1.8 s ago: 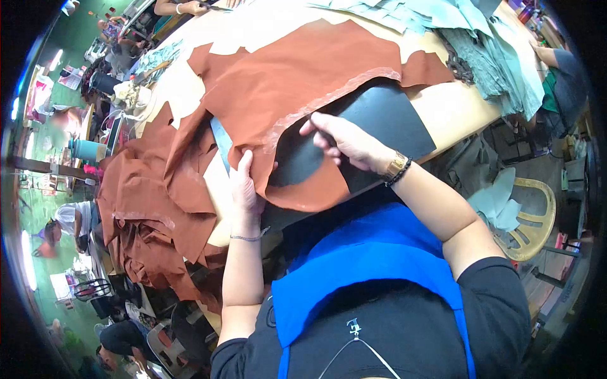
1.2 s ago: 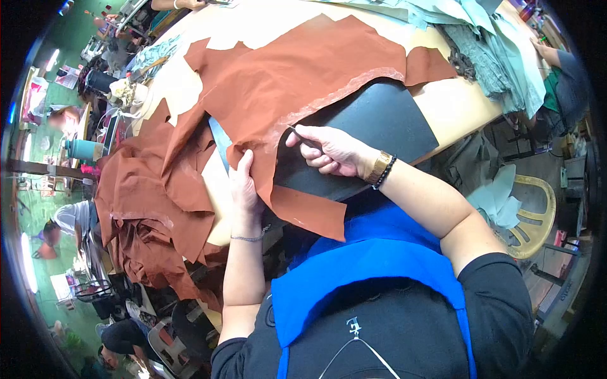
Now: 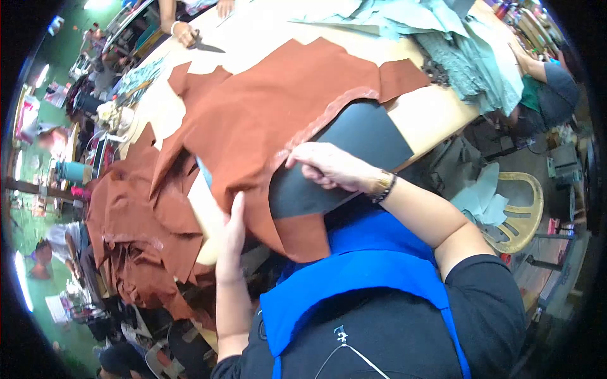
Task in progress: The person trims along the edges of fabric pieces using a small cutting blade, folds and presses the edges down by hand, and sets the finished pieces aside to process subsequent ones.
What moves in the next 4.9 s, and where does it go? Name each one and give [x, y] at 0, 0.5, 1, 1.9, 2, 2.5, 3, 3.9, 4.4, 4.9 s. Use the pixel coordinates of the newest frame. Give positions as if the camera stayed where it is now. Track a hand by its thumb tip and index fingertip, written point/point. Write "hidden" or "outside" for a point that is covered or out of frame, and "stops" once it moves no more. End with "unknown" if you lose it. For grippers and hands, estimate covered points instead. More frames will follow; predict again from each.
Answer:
rust-brown fabric piece: [266, 114] [271, 105] [240, 115] [229, 120] [228, 121] [224, 125] [225, 122] [254, 169] [294, 209] [310, 194]
small black thread snips: [305, 164] [413, 88] [352, 113] [323, 116] [324, 118] [322, 119] [321, 119] [434, 85] stops
left hand: [238, 194]/[213, 174] [285, 155]/[264, 124] [301, 137]/[293, 127] [290, 126]/[287, 125] [290, 126]/[286, 125] [290, 127]/[286, 125] [290, 127]/[286, 124] [270, 138]/[238, 104] [304, 198]/[287, 157] [333, 164]/[312, 157]
right hand: [297, 150]/[292, 160] [407, 88]/[410, 86] [344, 93]/[335, 111] [318, 104]/[311, 118] [320, 104]/[313, 119] [317, 106]/[311, 122] [316, 106]/[309, 121] [341, 161]/[339, 124] [367, 126]/[361, 120] [333, 154]/[321, 145]

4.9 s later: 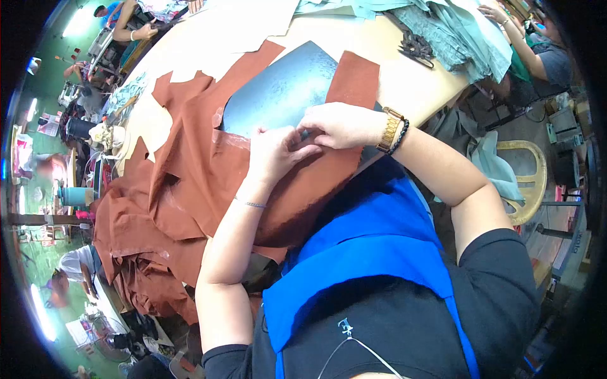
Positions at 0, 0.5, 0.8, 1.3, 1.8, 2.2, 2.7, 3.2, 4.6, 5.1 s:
rust-brown fabric piece: [299, 185] [286, 188] [284, 187] [273, 189] [267, 190] [265, 191] [282, 182] [330, 140] [323, 162] [311, 164]
left hand: [319, 152]/[297, 148] [273, 157]/[284, 151] [266, 158]/[280, 151] [257, 155]/[267, 146] [250, 148]/[258, 142] [248, 146]/[258, 139] [226, 162]/[207, 147] [302, 184]/[286, 162] [282, 151]/[282, 145] [271, 166]/[272, 157]
right hand: [317, 142]/[303, 134] [322, 145]/[316, 144] [325, 152]/[315, 148] [310, 162]/[294, 150] [299, 159]/[278, 146] [305, 157]/[291, 149] [355, 106]/[348, 104] [327, 101]/[320, 89] [300, 153]/[289, 124] [298, 178]/[281, 143]

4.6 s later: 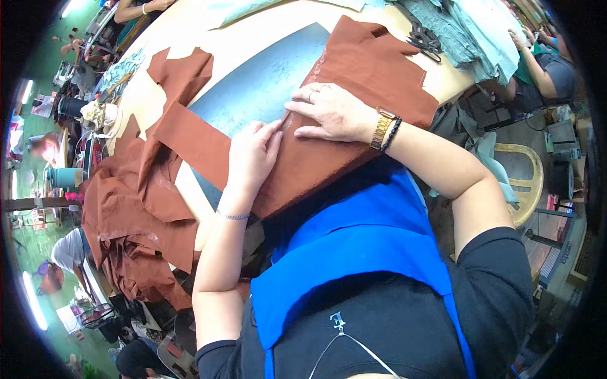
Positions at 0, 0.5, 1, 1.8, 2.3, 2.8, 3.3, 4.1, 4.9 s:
rust-brown fabric piece: [322, 147] [310, 148] [293, 153] [289, 156] [283, 157] [280, 164] [194, 331] [195, 307] [195, 307]
rust-brown fabric piece: [155, 156] [155, 156] [155, 156] [155, 156] [155, 156] [155, 156] [155, 156] [155, 156] [218, 107]
left hand: [280, 132]/[281, 126] [267, 148]/[269, 139] [251, 154]/[251, 152] [233, 158]/[239, 155] [239, 160]/[238, 151] [243, 201]/[233, 198] outside [213, 300]/[208, 302] [295, 191]/[302, 177]
right hand: [299, 136]/[289, 104] [295, 161]/[280, 124] [289, 171]/[270, 137] [283, 178]/[259, 143] [281, 180]/[255, 144] [265, 183]/[250, 145] [287, 133]/[273, 111] [286, 137]/[274, 117] [290, 105]/[283, 64]

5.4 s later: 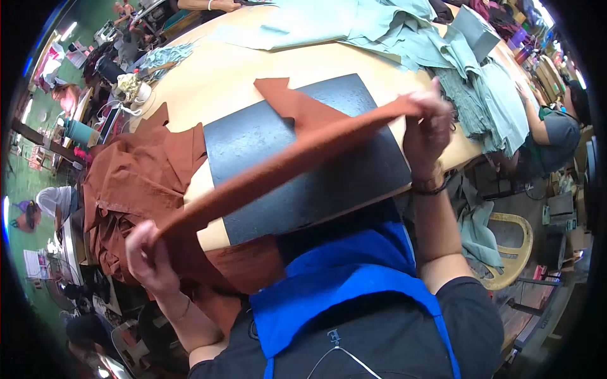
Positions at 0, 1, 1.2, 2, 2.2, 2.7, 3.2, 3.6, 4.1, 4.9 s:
rust-brown fabric piece: [294, 161] [302, 115] [302, 112] [296, 112] [294, 112] [291, 114] [303, 111] [280, 106] [229, 111] [226, 114]
small black thread snips: [438, 119] [439, 118] [369, 121] [287, 168] [287, 170] [285, 168] [316, 170] [392, 113] [332, 112] [307, 135]
left hand: [154, 236]/[147, 222] [259, 176]/[251, 154] [257, 174]/[246, 151] unknown
right hand: [406, 105]/[408, 99] [446, 96]/[431, 92] [376, 98]/[353, 105] [282, 153]/[272, 170] [282, 157]/[272, 173] [279, 154]/[269, 173] [305, 159]/[302, 165] [384, 118]/[389, 108] [312, 129]/[339, 111] [305, 112]/[295, 132]

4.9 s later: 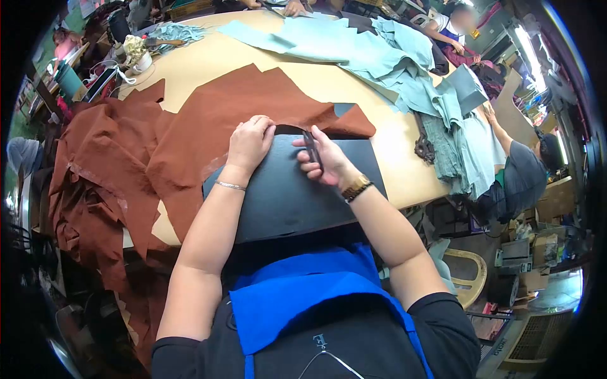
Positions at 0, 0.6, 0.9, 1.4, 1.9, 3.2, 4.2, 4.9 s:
rust-brown fabric piece: [232, 109] [229, 106] [226, 108] [227, 109] [227, 104] [258, 103] [251, 181] [276, 191]
small black thread snips: [311, 149] [293, 138] [292, 138] [290, 136] [319, 140] [413, 158] stops
left hand: [272, 127]/[270, 125] [271, 125]/[268, 123] [270, 125]/[268, 123] [270, 125]/[269, 123] [274, 127]/[270, 124] [259, 167]/[269, 132] [273, 191]/[256, 148] [331, 181]/[321, 165]
right hand: [310, 127]/[296, 143] [294, 122]/[284, 132] [294, 125]/[285, 135] [291, 123]/[281, 132] [322, 119]/[310, 130] [178, 311]/[160, 295] [348, 186]/[348, 174] [343, 169]/[337, 161]

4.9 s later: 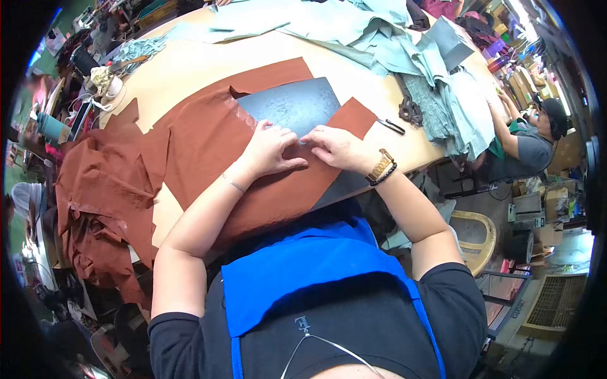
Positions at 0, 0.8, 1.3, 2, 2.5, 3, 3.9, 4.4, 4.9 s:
rust-brown fabric piece: [251, 185] [256, 186] [252, 182] [248, 177] [261, 165] [286, 165] [291, 172] [288, 174] [281, 177]
left hand: [305, 165]/[292, 150] [271, 149]/[283, 148] [261, 140]/[271, 140] [256, 133]/[264, 128] [231, 174]/[209, 144] [264, 208]/[258, 158] [263, 147]/[264, 143] [260, 150]/[263, 144] [238, 169]/[244, 163]
right hand: [315, 151]/[307, 143] [321, 156]/[310, 149] [302, 161]/[296, 148] [300, 152]/[289, 143] [339, 122]/[343, 115] [348, 112]/[347, 105] [291, 144]/[290, 125] [273, 165]/[275, 138] [259, 181]/[264, 143]

